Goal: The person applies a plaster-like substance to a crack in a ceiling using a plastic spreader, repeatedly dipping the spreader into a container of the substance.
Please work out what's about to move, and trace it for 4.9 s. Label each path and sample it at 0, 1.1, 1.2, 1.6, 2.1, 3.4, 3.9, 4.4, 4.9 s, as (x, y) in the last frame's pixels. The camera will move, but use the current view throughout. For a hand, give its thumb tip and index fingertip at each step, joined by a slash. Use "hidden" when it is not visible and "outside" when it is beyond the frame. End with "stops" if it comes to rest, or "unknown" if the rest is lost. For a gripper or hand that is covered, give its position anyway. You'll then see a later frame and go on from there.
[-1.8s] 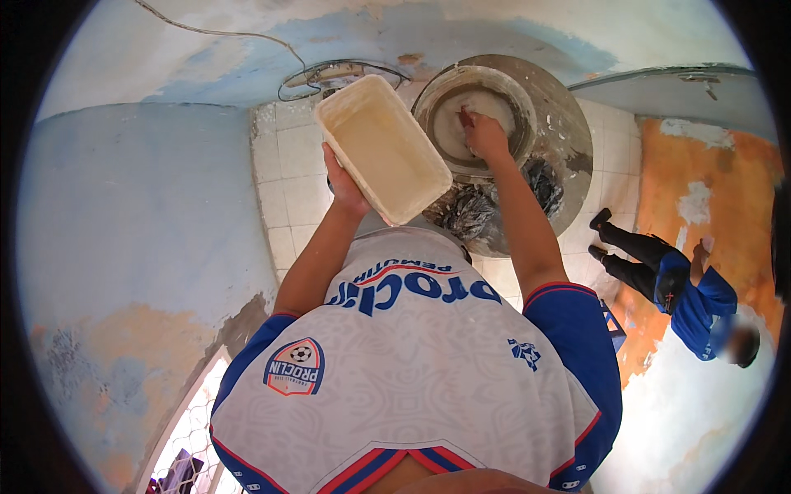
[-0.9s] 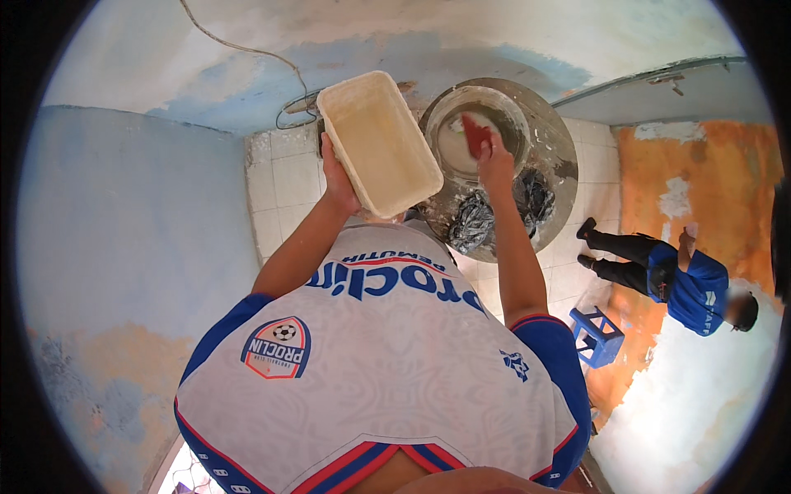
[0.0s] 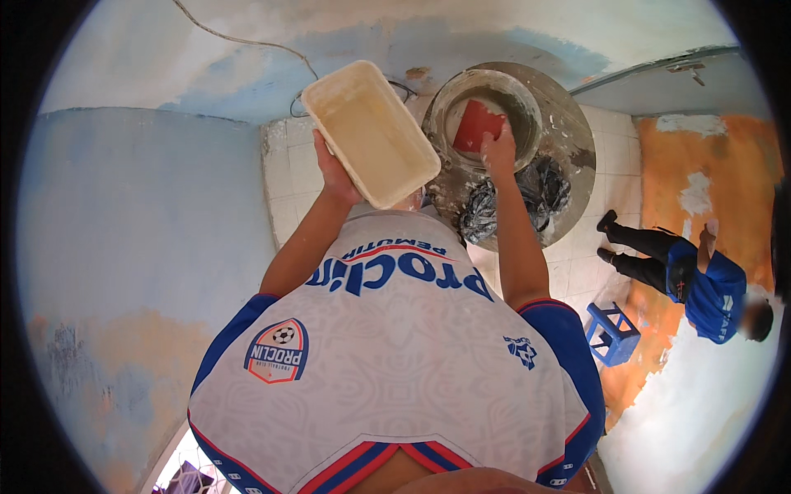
cream rectangular plastic tub: (370, 135) (278, 127) (275, 127) (213, 157) (206, 162) (199, 184) (207, 175) (198, 169) (193, 162)
red plastic spreader: (478, 126) (262, 77) (246, 79) (156, 188) (165, 191) (181, 198) (173, 196) (176, 173) (170, 145)
right hand: (485, 134)/(493, 125) (286, 105)/(280, 86) (264, 100)/(263, 77) (163, 191)/(154, 169) (172, 190)/(160, 173) (187, 197)/(180, 177) (178, 194)/(173, 175) (176, 163)/(174, 145) (168, 140)/(166, 115)

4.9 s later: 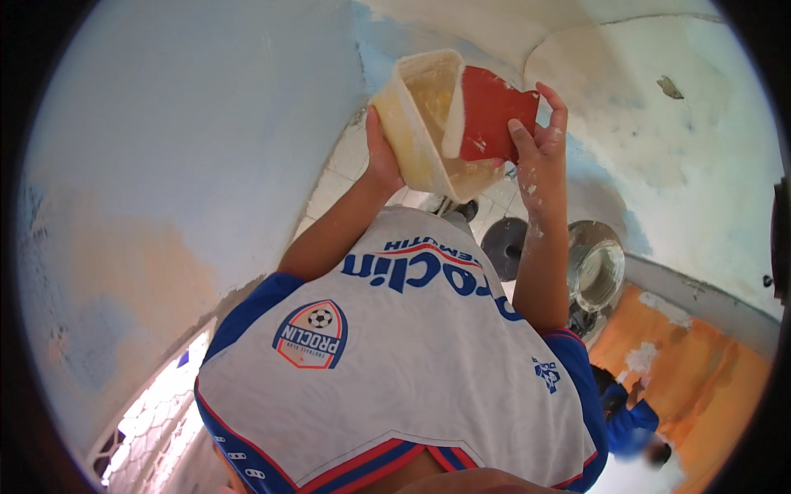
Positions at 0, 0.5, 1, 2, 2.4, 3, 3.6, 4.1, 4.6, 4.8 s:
cream rectangular plastic tub: (433, 126) (413, 94) (406, 82) (479, 29) (489, 12) (540, 38) (579, 81) (557, 80) stops
red plastic spreader: (492, 115) (487, 94) (495, 113) (582, 47) (605, 21) (659, 75) hidden hidden (729, 72) hidden
left hand: (365, 105)/(421, 93) (341, 90)/(398, 69) (334, 84)/(389, 62) (414, 19)/(468, 17) (438, 2)/(489, 4) (491, 10)/(536, 25) (529, 38)/(566, 54) (510, 49)/(541, 55) unknown
right hand: (513, 120)/(523, 88) (514, 102)/(507, 76) (532, 162)/(522, 100) (583, 62)/(607, 51) (599, 35)/(631, 31) (650, 97)/(675, 96) unknown

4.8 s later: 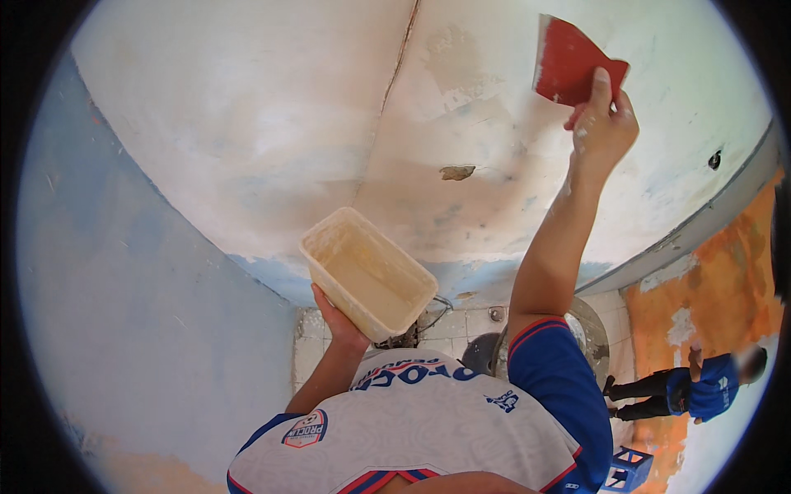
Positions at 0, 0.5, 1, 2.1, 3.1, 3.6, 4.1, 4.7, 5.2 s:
cream rectangular plastic tub: (366, 268) (366, 271) (350, 271) hidden (331, 265) (333, 271) stops
red plastic spreader: (573, 65) (467, 76) (570, 58) (448, 136) (461, 140) (524, 115) (516, 120) (553, 133) (455, 152)
right hand: (578, 64)/(565, 80) (508, 61)/(507, 78) (576, 58)/(561, 77) (498, 112)/(496, 129) (544, 115)/(536, 132) (535, 119)/(530, 132) (545, 121)/(537, 136) (552, 139)/(543, 148) (498, 136)/(499, 144)

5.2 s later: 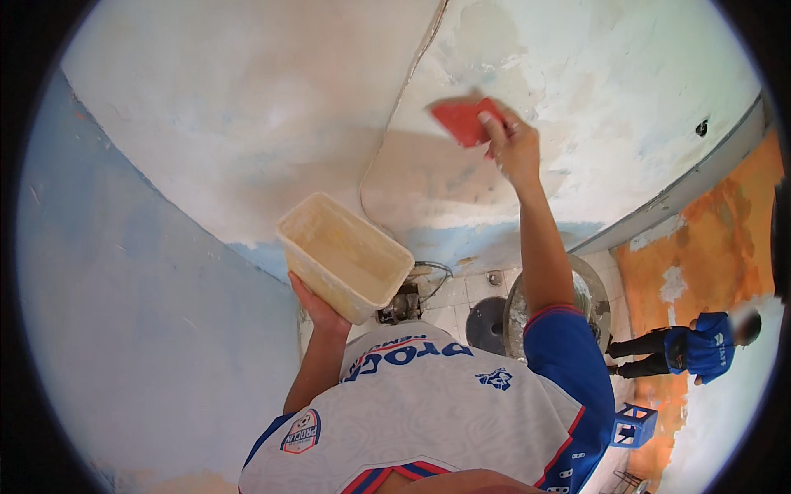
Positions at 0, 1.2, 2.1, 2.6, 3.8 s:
cream rectangular plastic tub: (344, 256) (365, 236) (370, 247) (353, 277) (316, 344)
red plastic spreader: (466, 120) (547, 103) (415, 223) (360, 277) (286, 383)
left hand: (290, 275)/(312, 248) (312, 252)/(337, 229) (314, 250)/(344, 210) (288, 297)/(319, 256) (259, 373)/(279, 331)
right hand: (510, 103)/(509, 111) (568, 108)/(561, 117) (454, 243)/(427, 232) (402, 295)/(370, 287) (309, 381)/(291, 366)

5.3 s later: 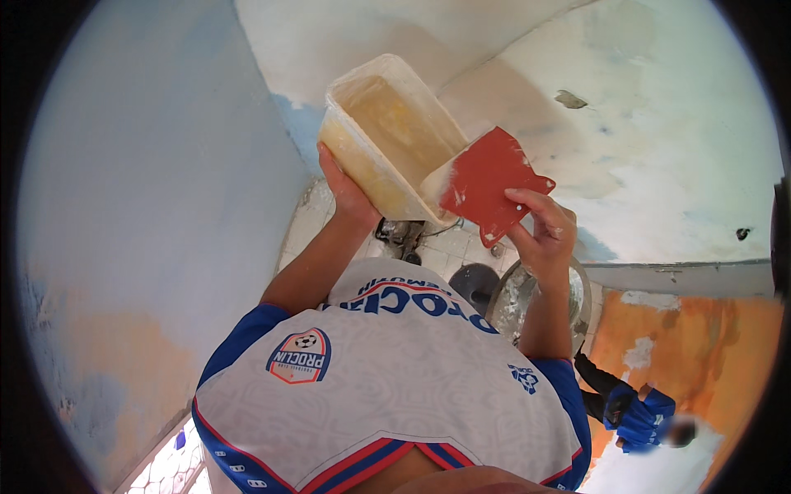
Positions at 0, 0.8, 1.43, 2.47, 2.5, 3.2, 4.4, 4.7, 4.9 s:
cream rectangular plastic tub: (393, 140) (447, 136) (480, 135) hidden hidden (435, 139) (437, 140) (441, 142) (445, 143)
red plastic spreader: (491, 184) (654, 85) (692, 84) (686, 92) (670, 84) (669, 83) (676, 84) stops
right hand: (500, 219)/(509, 191) (671, 96)/(668, 95) (702, 93)/(695, 96) (707, 111)/(699, 110) (695, 102)/(687, 104) (691, 94)/(682, 99) (675, 67)/(683, 96) (675, 67)/(681, 103) (675, 68)/(681, 107)

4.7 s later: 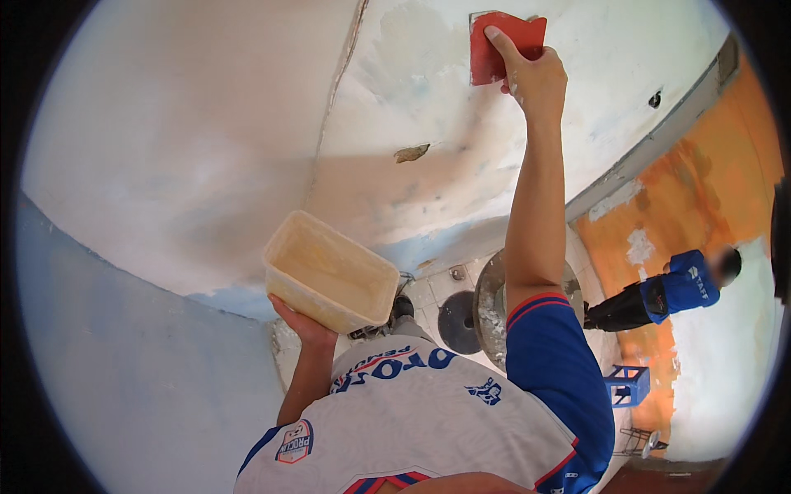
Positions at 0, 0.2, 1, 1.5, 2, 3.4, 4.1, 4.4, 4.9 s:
cream rectangular plastic tub: (334, 269) (337, 267) (352, 269) (361, 271) (362, 287) (359, 286) (352, 276) (350, 277) (346, 280)
red plastic spreader: (503, 46) (507, 46) (504, 46) (500, 31) (503, 26) (517, 102) (463, 74) (471, 70) (486, 78)
right hand: (492, 32)/(522, 58) (493, 33)/(524, 63) (491, 16)/(529, 53) (486, 15)/(547, 34) (486, 15)/(544, 32) (544, 94)/(543, 92) (494, 68)/(492, 50) (507, 68)/(506, 52) (519, 74)/(519, 59)

